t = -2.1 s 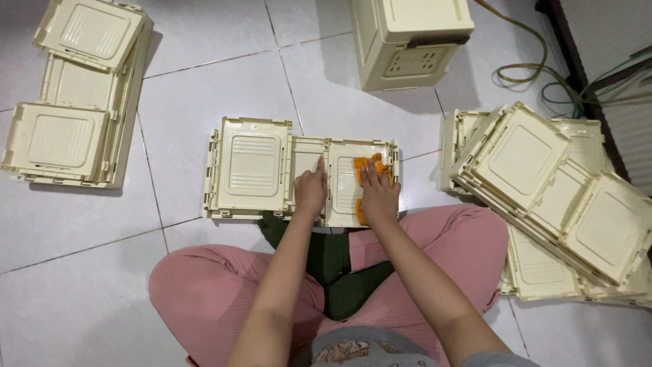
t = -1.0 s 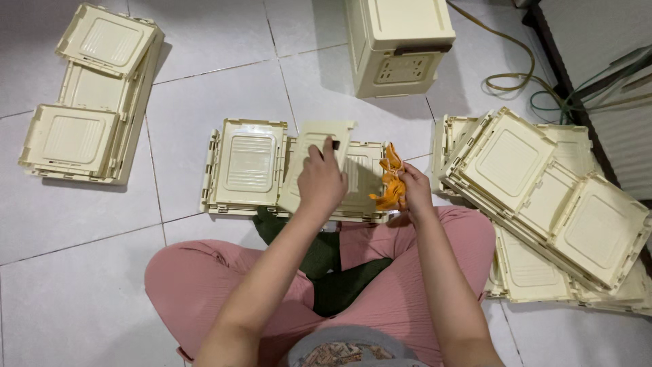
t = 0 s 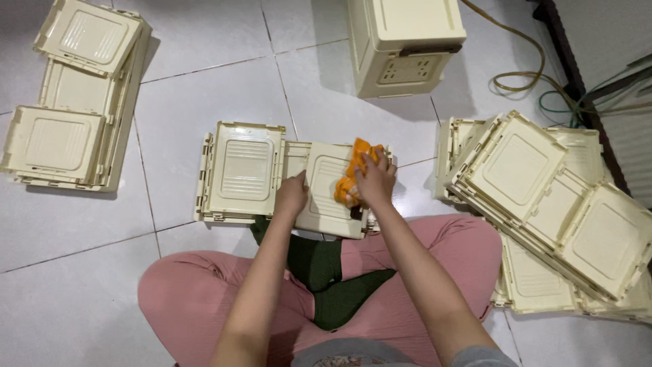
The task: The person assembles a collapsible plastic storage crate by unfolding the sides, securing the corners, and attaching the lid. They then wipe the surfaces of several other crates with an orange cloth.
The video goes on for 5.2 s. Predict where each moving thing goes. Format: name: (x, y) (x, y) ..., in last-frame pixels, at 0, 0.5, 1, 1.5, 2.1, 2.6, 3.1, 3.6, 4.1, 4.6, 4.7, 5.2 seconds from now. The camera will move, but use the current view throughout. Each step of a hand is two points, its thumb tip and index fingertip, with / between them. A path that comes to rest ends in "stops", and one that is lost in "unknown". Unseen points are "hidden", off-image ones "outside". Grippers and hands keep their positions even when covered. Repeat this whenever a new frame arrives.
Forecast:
orange cloth: (356, 171) (321, 170) (350, 188) (327, 200) (323, 212) (323, 178) (321, 221) (327, 205) (348, 158) (350, 207) (350, 208) (342, 174)
left hand: (305, 188)/(304, 171) (308, 198)/(313, 186) (309, 198)/(309, 173) (306, 197)/(312, 175) (307, 187)/(312, 181) (306, 195)/(309, 175) (303, 189)/(304, 167) (307, 192)/(302, 174) (308, 194)/(304, 175) (305, 193)/(301, 174) (304, 193)/(301, 174) (304, 193)/(297, 190)
right hand: (359, 171)/(366, 155) (311, 180)/(310, 156) (343, 184)/(353, 169) (317, 196)/(317, 180) (319, 213)/(305, 204) (317, 171)/(316, 153) (310, 235)/(300, 216) (321, 208)/(315, 190) (341, 156)/(354, 139) (335, 224)/(351, 204) (337, 223)/(350, 205) (339, 171)/(346, 152)

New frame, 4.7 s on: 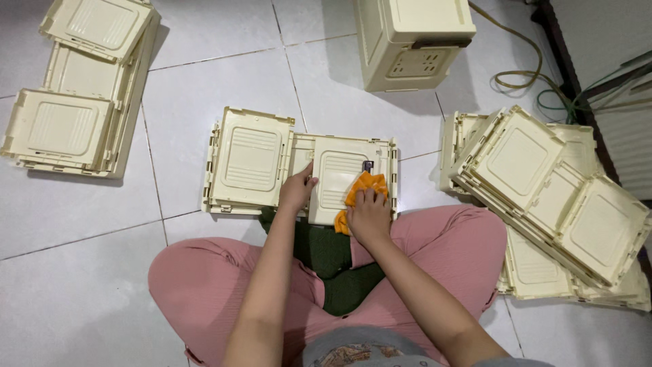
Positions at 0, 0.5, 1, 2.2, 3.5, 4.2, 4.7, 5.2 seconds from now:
orange cloth: (363, 195) (355, 161) (370, 184) (369, 202) (352, 209) (350, 207) (360, 186) (368, 138)
cream crate end panel with brown latch: (344, 182) (341, 174) (340, 172) (335, 170) (335, 166) (335, 166) (335, 166) (335, 172)
left hand: (316, 180)/(313, 160) (316, 180)/(308, 177) (315, 178)/(309, 177) (310, 177)/(300, 168) (342, 199)/(339, 177) (341, 204)/(328, 200) (343, 215)/(359, 193) (307, 175)/(292, 152)
right hand: (350, 209)/(362, 191) (352, 158)/(360, 139) (357, 200)/(363, 178) (372, 206)/(380, 191) (369, 201)/(387, 167) (358, 213)/(358, 195) (369, 191)/(364, 184) (371, 135)/(383, 119)

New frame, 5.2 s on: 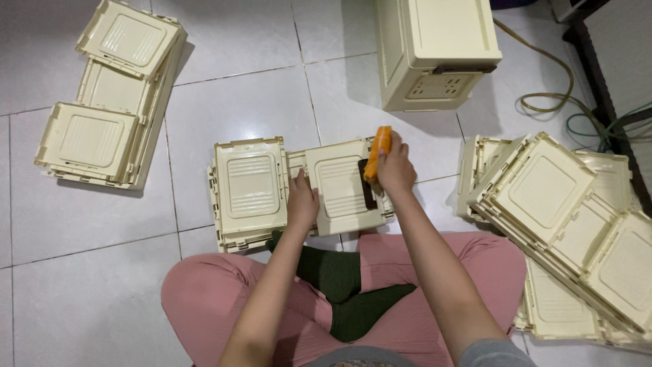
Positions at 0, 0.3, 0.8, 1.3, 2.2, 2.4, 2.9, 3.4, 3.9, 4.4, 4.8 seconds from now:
orange cloth: (378, 155) (358, 153) (315, 173) (316, 224) (364, 178) (360, 203) (362, 253) (341, 219) (369, 221) (362, 177) (345, 224)
cream crate end panel with brown latch: (343, 188) (344, 188) (345, 191) (345, 196) (342, 203) stops
left hand: (316, 189)/(302, 166) (320, 191)/(303, 162) (310, 197)/(306, 166) (316, 190)/(307, 166) (317, 192)/(311, 171) (317, 191)/(311, 170) (316, 189)/(309, 170) (314, 187)/(310, 180) stops
right hand: (381, 152)/(393, 137) (349, 161)/(362, 140) (312, 185)/(313, 163) (328, 237)/(312, 224) (363, 181)/(370, 164) (356, 206)/(362, 190) (358, 245)/(360, 233) (337, 227)/(334, 205) (370, 231)/(367, 207) (360, 183)/(362, 157) (352, 242)/(335, 232)

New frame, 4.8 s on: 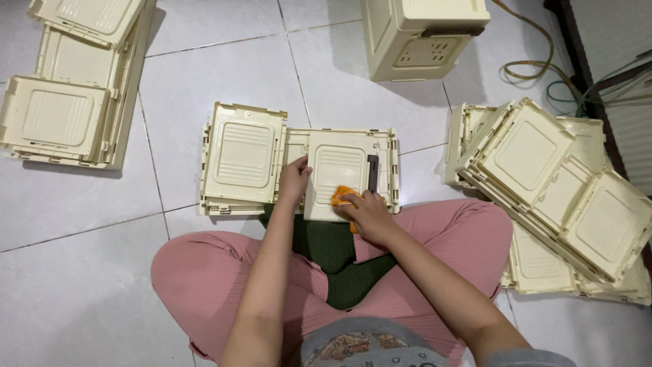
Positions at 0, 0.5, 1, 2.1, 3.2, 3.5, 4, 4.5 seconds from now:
orange cloth: (345, 201) (336, 212) (389, 181) (414, 154) (294, 182) (300, 178) (366, 138) (321, 150)
cream crate end panel with brown latch: (339, 176) (339, 175) (324, 166) (424, 143) (416, 153) stops
cream crate end panel with brown latch: (244, 154) (244, 154) (244, 154) (244, 154) (238, 159) (245, 155) (322, 159) (332, 174)
stack of long cream crate panels: (298, 170) (298, 170) (283, 168) (291, 169) stops
left hand: (310, 169)/(307, 157) (306, 168)/(305, 157) (288, 161)/(285, 152) (388, 149)/(386, 127) (238, 182)/(193, 161) (234, 167)/(210, 164) (290, 156)/(291, 158) (306, 172)/(302, 165)
right hand: (353, 218)/(336, 209) (345, 222)/(329, 219) (393, 176)/(380, 166) (421, 155)/(420, 138) (300, 182)/(289, 167) (302, 175)/(293, 161) (369, 137)/(378, 120) (321, 150)/(328, 137)

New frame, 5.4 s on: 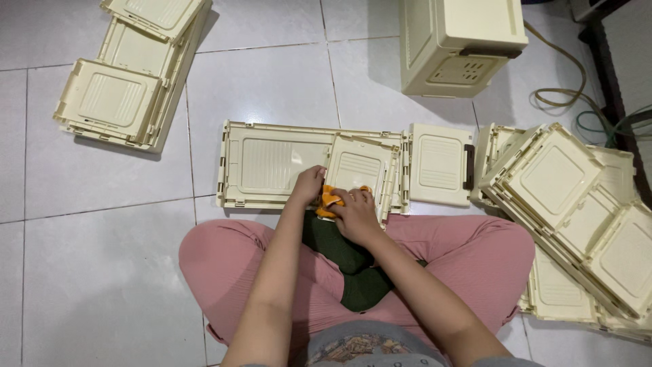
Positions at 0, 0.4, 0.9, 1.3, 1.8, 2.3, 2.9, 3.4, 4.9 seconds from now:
orange cloth: (334, 201) (357, 212) (349, 162) (354, 166) (364, 180) (374, 166) (373, 202) (382, 172) (346, 166)
left hand: (322, 169)/(324, 169) (324, 170)/(328, 171) (322, 173)/(325, 172) (334, 176)/(325, 174) (334, 178)/(328, 156) (335, 179)/(327, 157) (335, 179)/(330, 158) (336, 181)/(332, 162) (327, 180)/(333, 165)
right hand: (339, 217)/(331, 209) (368, 227)/(361, 221) (351, 172)/(350, 158) (351, 179)/(358, 159) (364, 192)/(373, 173) (371, 176)/(386, 164) (372, 214)/(382, 205) (382, 183)/(385, 161) (341, 177)/(343, 161)

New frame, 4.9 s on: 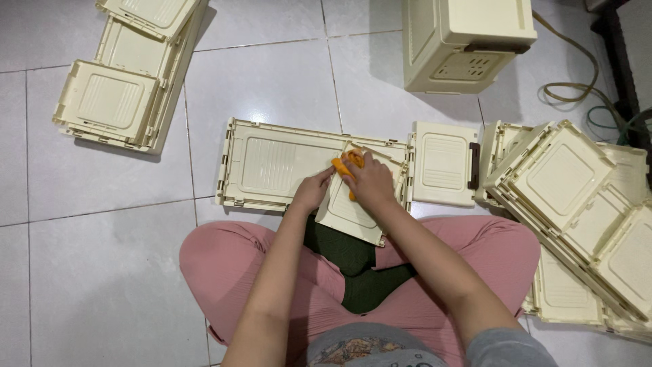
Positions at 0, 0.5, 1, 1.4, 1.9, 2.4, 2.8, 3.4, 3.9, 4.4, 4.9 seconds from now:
orange cloth: (347, 167) (337, 216) (375, 230) (387, 203) (395, 187) (398, 173) (363, 222) (358, 154) (349, 203) (420, 188) (433, 182)
cream crate end panel with brown latch: (358, 193) (365, 193) (361, 195) (358, 192) (362, 188) (360, 183) (352, 179) (351, 180) (351, 178) (345, 133) (350, 168)
left hand: (329, 181)/(335, 166) (331, 180)/(337, 165) (329, 179)/(338, 164) (328, 178)/(336, 161) (326, 180)/(334, 160) (332, 179)/(327, 157) (336, 177)/(319, 154) (336, 178)/(321, 155) (332, 176)/(318, 163) (338, 170)/(338, 138) (372, 200)/(374, 177)
right hand: (342, 179)/(345, 162) (340, 233)/(333, 221) (385, 245)/(373, 234) (390, 219)/(386, 211) (403, 178)/(402, 184) (406, 165)/(404, 170) (367, 228)/(364, 221) (348, 177)/(358, 153) (358, 225)/(354, 208) (421, 195)/(420, 179) (434, 188)/(436, 176)

